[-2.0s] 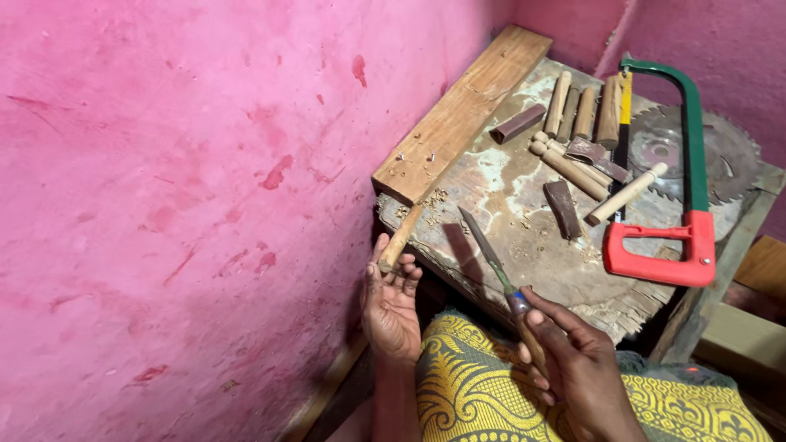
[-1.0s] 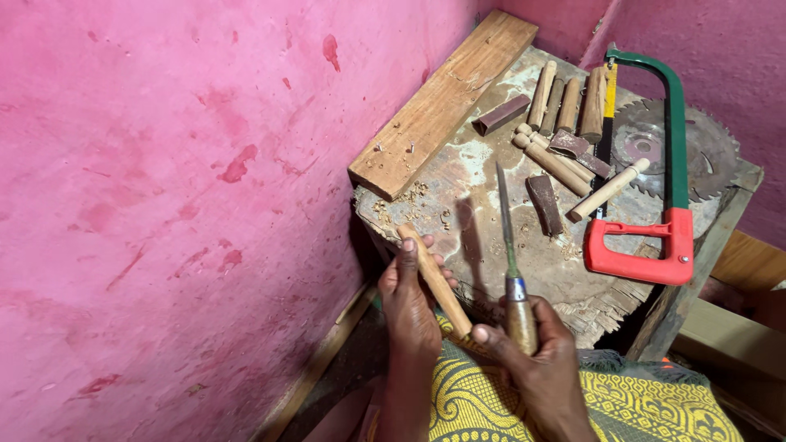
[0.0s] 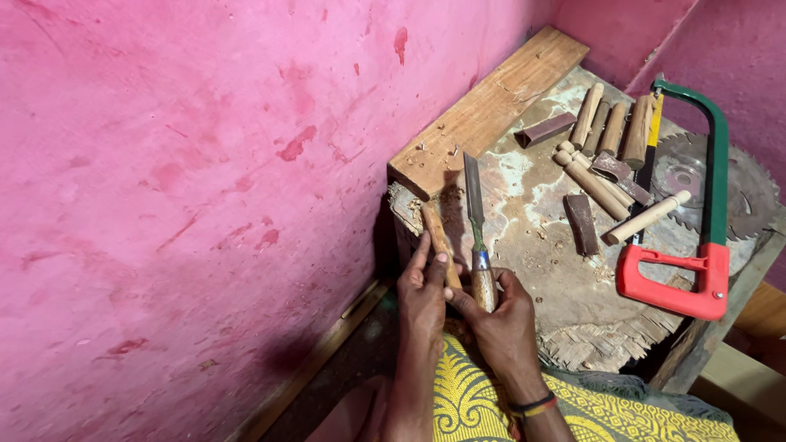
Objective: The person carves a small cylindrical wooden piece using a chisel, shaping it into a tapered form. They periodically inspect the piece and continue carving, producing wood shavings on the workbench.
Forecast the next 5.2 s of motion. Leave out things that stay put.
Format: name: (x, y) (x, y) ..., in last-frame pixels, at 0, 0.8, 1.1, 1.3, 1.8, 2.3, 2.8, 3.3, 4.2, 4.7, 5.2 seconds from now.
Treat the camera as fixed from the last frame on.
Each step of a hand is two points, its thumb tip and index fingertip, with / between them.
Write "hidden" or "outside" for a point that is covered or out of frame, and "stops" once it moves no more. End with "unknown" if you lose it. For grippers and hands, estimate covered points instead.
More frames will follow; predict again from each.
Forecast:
tapered wooden dowel: (441, 247) (442, 239) (441, 244) (441, 245) (435, 245) (436, 242) stops
wooden-handled chisel: (479, 246) (490, 227) (476, 237) (476, 245) (469, 242) (474, 235) (475, 290) (469, 337) (474, 328) (475, 318) (473, 307)
left hand: (443, 257)/(433, 234) (454, 286)/(440, 250) (452, 291)/(437, 250) (442, 282)/(438, 254) (438, 283)/(431, 258) (440, 285)/(429, 252) (434, 280)/(426, 255) (426, 278)/(421, 253) (439, 277)/(429, 250) (443, 280)/(433, 252) (444, 284)/(433, 255)
right hand: (450, 292)/(470, 283) (455, 271)/(474, 266) (454, 279)/(465, 272) (453, 288)/(465, 274) (447, 290)/(464, 273) (448, 279)/(463, 264) (478, 323)/(479, 296) (479, 374)/(481, 343) (486, 366)/(488, 337) (485, 347)/(491, 324) (482, 327)/(487, 304)

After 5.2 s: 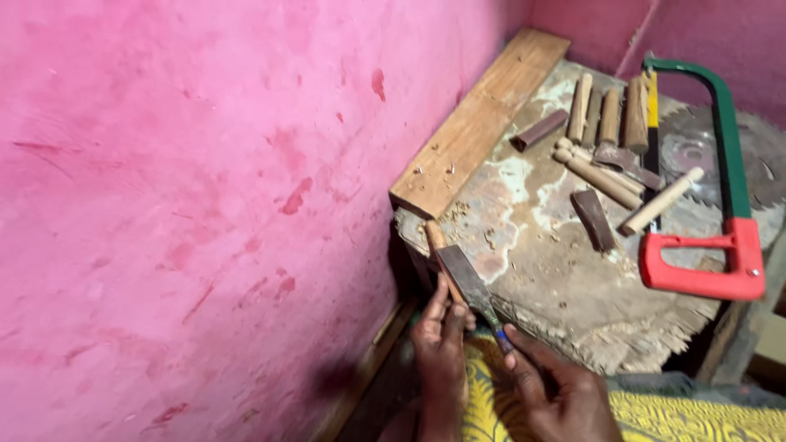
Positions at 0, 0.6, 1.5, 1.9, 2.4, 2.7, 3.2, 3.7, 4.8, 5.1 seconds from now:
wooden-handled chisel: (495, 327) (482, 298) (480, 307) (486, 322) (483, 320) (482, 310) (476, 306) (482, 308) (481, 311) (489, 329)
left hand: (463, 306)/(448, 277) (458, 304)/(445, 276) (453, 308)/(439, 279) stops
right hand: (507, 347)/(509, 322) (499, 333)/(502, 309) (493, 338)/(491, 318) (499, 352)/(494, 330) (495, 344)/(494, 321) (494, 336)/(495, 309) (485, 320)/(482, 300) (492, 335)/(498, 312) (497, 339)/(496, 313) (498, 360)/(500, 337)

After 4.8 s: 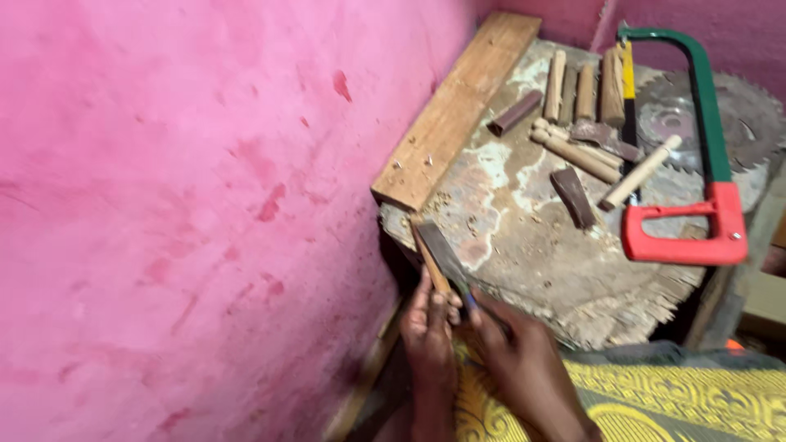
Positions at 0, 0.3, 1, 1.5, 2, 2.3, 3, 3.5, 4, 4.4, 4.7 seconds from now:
wooden-handled chisel: (467, 293) (478, 311) (468, 300) (466, 304) (465, 294) (475, 308) (469, 299) (472, 311) (476, 320) (470, 304) (468, 304)
right hand: (483, 319)/(483, 294) (487, 339)/(490, 318) (482, 317)/(484, 293) (478, 325)/(482, 305) (474, 305)/(473, 281) (486, 341)/(482, 311) (485, 324)/(485, 300) (478, 317)/(478, 299) (487, 337)/(489, 309) (484, 335)/(488, 313) (473, 317)/(473, 294)

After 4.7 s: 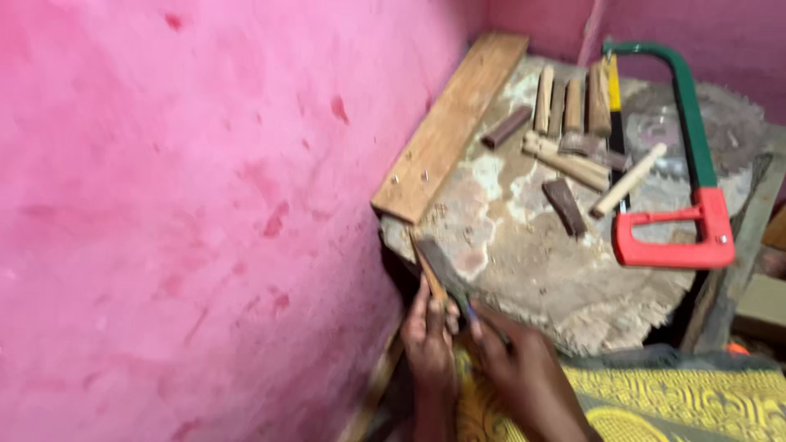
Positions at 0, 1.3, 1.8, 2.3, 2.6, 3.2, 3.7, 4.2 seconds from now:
wooden-handled chisel: (468, 308) (465, 301) (467, 303) (463, 302) (474, 315) (473, 322) (477, 327) (473, 318)
right hand: (473, 321)/(473, 299) (480, 334)/(480, 308) (482, 330)/(483, 309) (477, 330)/(478, 307) (488, 345)/(488, 322) (481, 329)/(482, 301) (489, 351)/(489, 324) (487, 336)/(486, 313)

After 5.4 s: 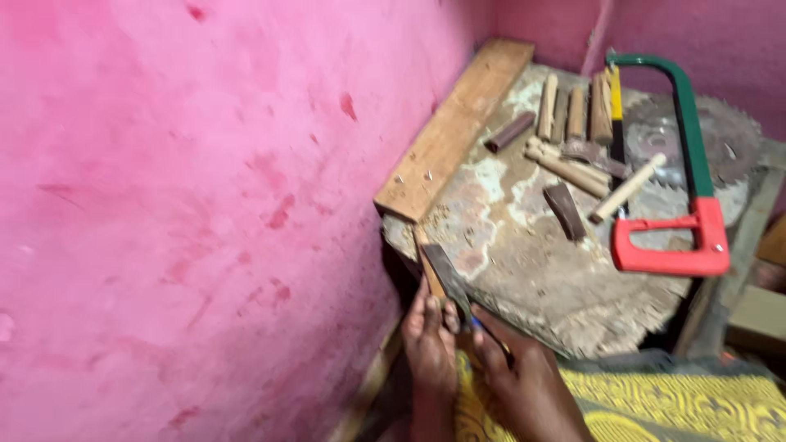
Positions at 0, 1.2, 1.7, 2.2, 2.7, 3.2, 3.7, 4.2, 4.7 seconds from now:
tapered wooden dowel: (430, 266) (430, 264) (430, 265) (430, 264) (429, 262) (429, 263) (432, 262) (432, 262) (446, 254)
wooden-handled chisel: (470, 317) (461, 297) (463, 298) (466, 303) (463, 299) (471, 312) (472, 311) (463, 296) (554, 252)
left hand: (434, 298)/(434, 272) (433, 298)/(434, 274) (434, 299)/(433, 275) (433, 298)/(433, 272) (432, 297)/(432, 272) (435, 297)/(432, 272) (440, 297)/(435, 272) (438, 293)/(435, 270) (445, 281)/(455, 268)
right hand: (474, 325)/(475, 298) (472, 321)/(473, 301) (478, 326)/(481, 306) (477, 320)/(475, 297) (474, 324)/(475, 303) (477, 320)/(479, 299) (473, 317)/(473, 291) (473, 313)/(471, 290) (535, 288)/(538, 297)

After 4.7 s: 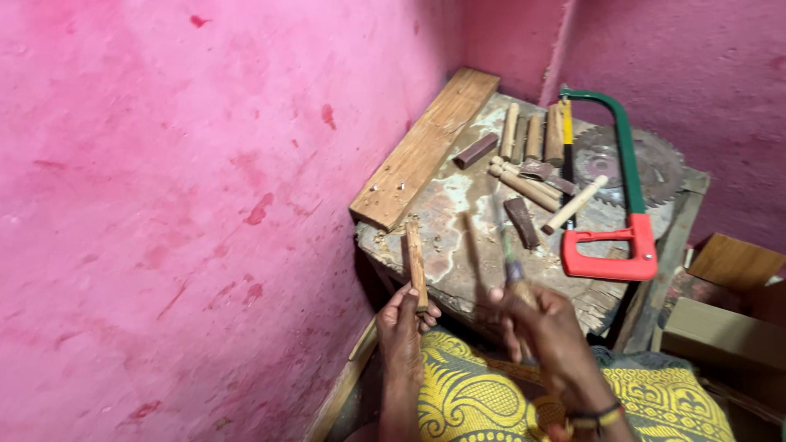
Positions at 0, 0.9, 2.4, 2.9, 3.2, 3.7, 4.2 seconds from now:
tapered wooden dowel: (416, 265) (498, 262) (485, 221) (485, 211) (502, 214) (490, 215) (499, 215)
wooden-handled chisel: (512, 262) (595, 211) (579, 227) (563, 258) (553, 264) (574, 258) (611, 246)
left hand: (414, 290)/(424, 279) (451, 274)/(462, 269) (474, 218)/(489, 215) (483, 207)/(497, 224) (507, 215)/(507, 226) (498, 217)/(506, 222) (512, 223)/(507, 215)
right hand: (494, 294)/(498, 303) (553, 242)/(566, 234) (539, 253)/(553, 252) (538, 254)/(529, 247) (524, 263)/(519, 263) (564, 243)/(550, 260) (614, 239)/(597, 240)

